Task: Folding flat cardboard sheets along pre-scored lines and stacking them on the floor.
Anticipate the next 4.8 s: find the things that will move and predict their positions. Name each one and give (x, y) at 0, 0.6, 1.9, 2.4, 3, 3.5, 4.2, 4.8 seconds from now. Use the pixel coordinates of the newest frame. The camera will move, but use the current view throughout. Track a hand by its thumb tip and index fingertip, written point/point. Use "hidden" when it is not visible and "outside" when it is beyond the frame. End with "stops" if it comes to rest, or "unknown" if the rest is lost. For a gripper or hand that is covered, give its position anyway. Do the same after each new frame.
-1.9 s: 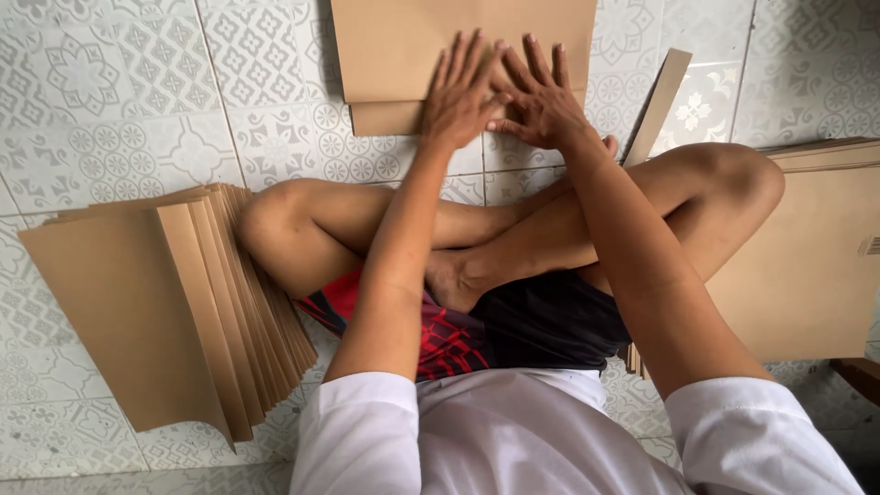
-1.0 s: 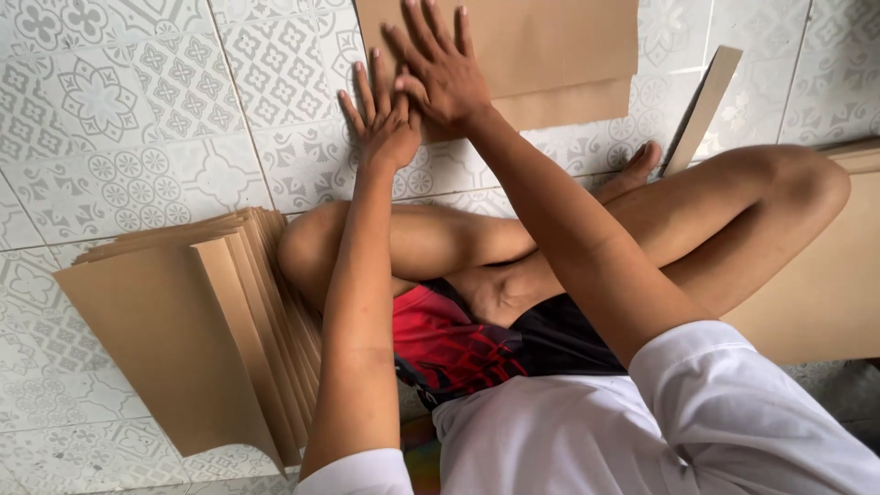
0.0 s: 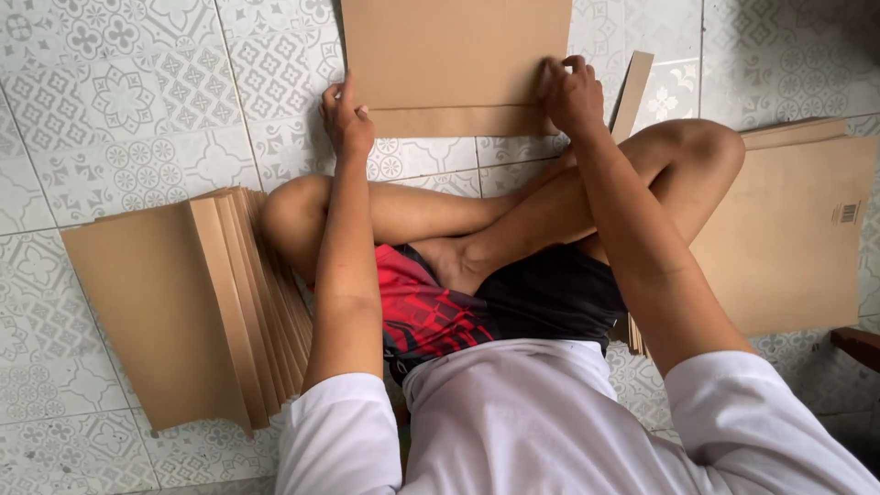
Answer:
brown cardboard sheet: (457, 44) (454, 56) (396, 148) (190, 386) (186, 381) (212, 368) (215, 371) (200, 343)
left hand: (359, 113)/(353, 75) (362, 115)/(352, 96) (333, 178)/(321, 148) (132, 411)/(136, 407) (160, 399)/(120, 391) (175, 393)/(125, 388) (166, 399)/(129, 402) (155, 374)/(121, 372)
right hand: (550, 95)/(549, 53) (548, 85)/(566, 81) (483, 133)/(468, 116) (242, 385)/(235, 346) (203, 366)/(191, 320) (218, 311)/(174, 269) (214, 314)/(191, 272) (223, 368)/(197, 347)

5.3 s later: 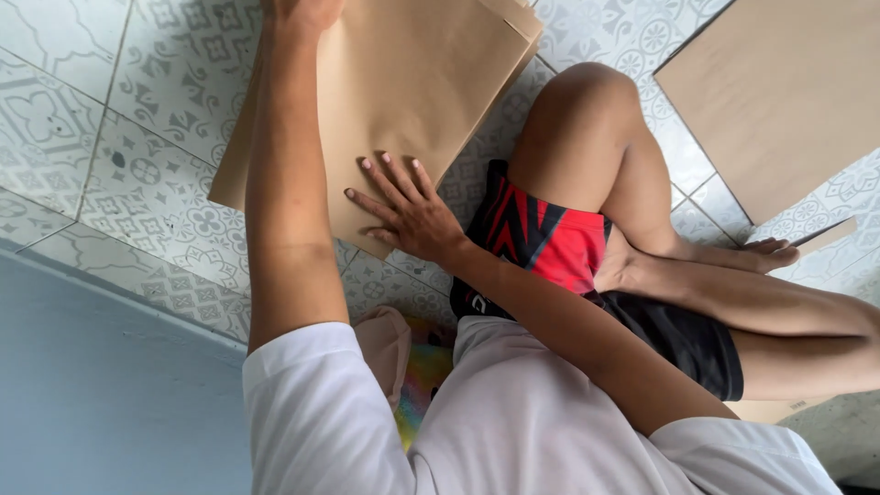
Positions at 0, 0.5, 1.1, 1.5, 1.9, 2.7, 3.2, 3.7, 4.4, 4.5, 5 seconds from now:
brown cardboard sheet: (392, 96) (375, 104) (358, 92) (372, 51) stops
brown cardboard sheet: (784, 94) (784, 94) (784, 94) (784, 94) (784, 94) (808, 75) (823, 80) (814, 82) (811, 94) (808, 92) (802, 97)
right hand: (365, 236)/(348, 192) (364, 245)/(348, 180) (413, 112)/(432, 24) (438, 111)/(464, 36) (808, 150)/outside (776, 180)/(782, 192) (791, 189)/(817, 186) (784, 205)/(834, 188) (783, 213)/(832, 189) (781, 212)/(829, 187) (786, 206)/(834, 183)

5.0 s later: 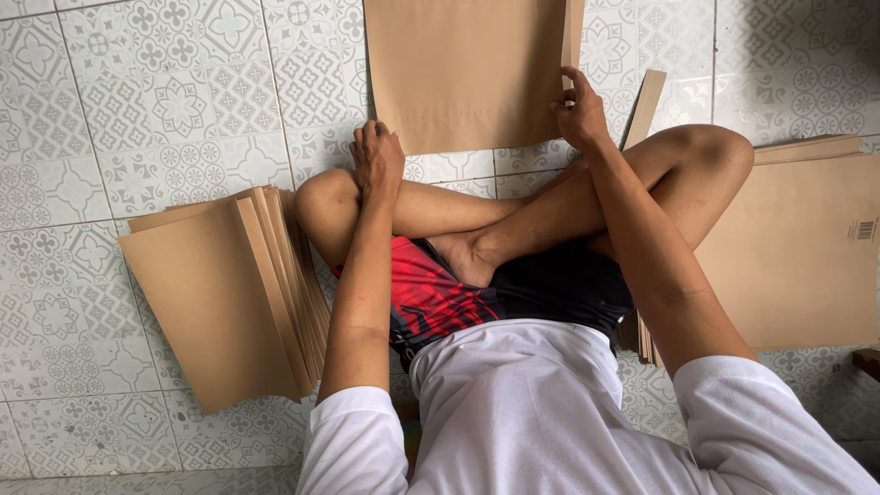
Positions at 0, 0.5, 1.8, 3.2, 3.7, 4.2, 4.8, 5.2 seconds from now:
brown cardboard sheet: (470, 66) (471, 82) (490, 75) (473, 55) (468, 53) (468, 50) (460, 47) (451, 55)
left hand: (394, 134)/(384, 132) (395, 128)/(388, 122) (385, 120)/(389, 94) (386, 116)/(385, 112) (386, 130)/(375, 109) stops
right hand: (559, 109)/(561, 69) (563, 99)/(564, 62) (387, 113)/(401, 96) (573, 99)/(594, 72) (561, 91)/(570, 79) (556, 104)/(571, 86) (552, 113)/(567, 93) (559, 98)/(567, 85)

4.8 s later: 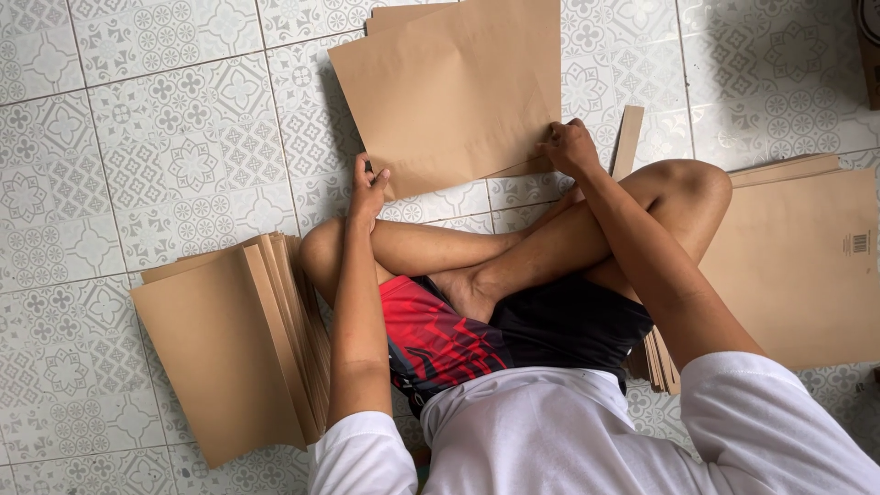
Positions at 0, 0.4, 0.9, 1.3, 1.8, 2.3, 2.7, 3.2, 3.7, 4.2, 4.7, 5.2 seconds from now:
brown cardboard sheet: (451, 94) (443, 101) (437, 101) (453, 104) (451, 92) (454, 96) (461, 110) (457, 112) stops
left hand: (384, 172)/(371, 153) (384, 173)/(371, 156) (385, 173)/(373, 155) (402, 184)/(382, 159) (379, 169)/(357, 147) (377, 150)/(356, 133) (398, 168)/(355, 107) (386, 147)/(376, 124) (379, 138)/(372, 127) (390, 136)/(382, 131) (398, 142)/(391, 139) (392, 138)/(376, 116)
right hand: (541, 146)/(553, 128) (546, 133)/(552, 120) (544, 134)/(542, 125) (538, 144)/(549, 126) (543, 130)/(541, 106) (553, 101)/(553, 75) (535, 130)/(551, 52) (543, 114)/(541, 88) (524, 126)/(522, 87) (504, 133)/(523, 73) (475, 145)/(485, 89) (526, 110)/(535, 84)

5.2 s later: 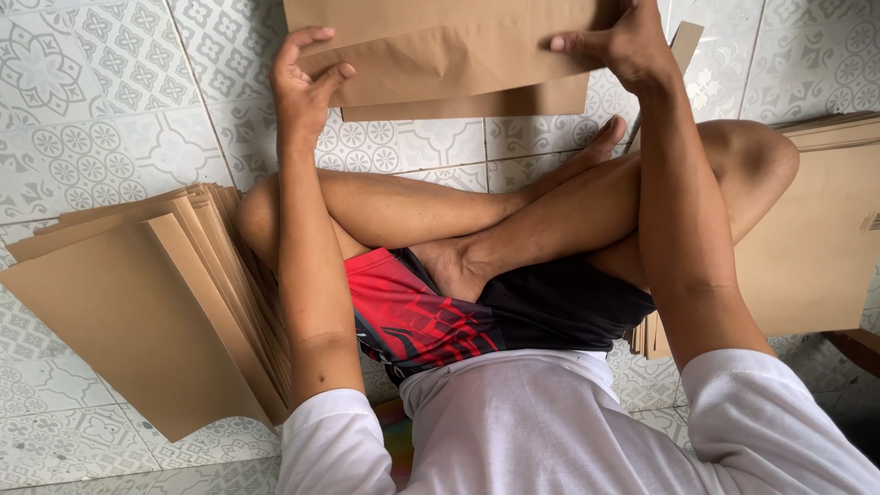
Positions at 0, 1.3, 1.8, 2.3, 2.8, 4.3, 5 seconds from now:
brown cardboard sheet: (447, 39) (448, 36) (447, 34) (446, 27) (458, 26) (458, 62) (447, 68)
left hand: (356, 70)/(330, 34) (352, 52)/(340, 60) (444, 101)/(429, 8) (451, 78)/(442, 33) (432, 57)/(443, 50) (400, 110)/(431, 75) (356, 106)/(336, 62)
right hand: (554, 42)/outside (523, 52)/outside (513, 61)/outside (509, 64)/outside (513, 49)/(504, 32) (506, 123)/(488, 76) (486, 118)/(501, 41)

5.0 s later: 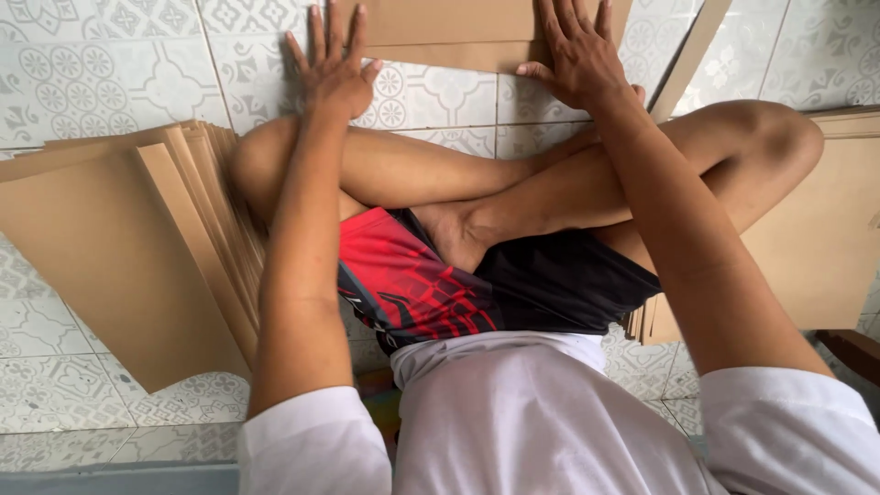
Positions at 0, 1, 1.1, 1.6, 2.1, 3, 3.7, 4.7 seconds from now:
brown cardboard sheet: (474, 18) outside outside outside outside outside outside outside
left hand: (374, 54)/(356, 4) (374, 51)/outside (373, 54)/outside (376, 46)/outside (480, 57)/(425, 18) outside outside (372, 19)/(362, 32)
right hand: (512, 74)/outside (550, 35)/outside (566, 17)/outside (573, 17)/(589, 6) (517, 58)/(525, 40) outside outside (619, 24)/(630, 11)

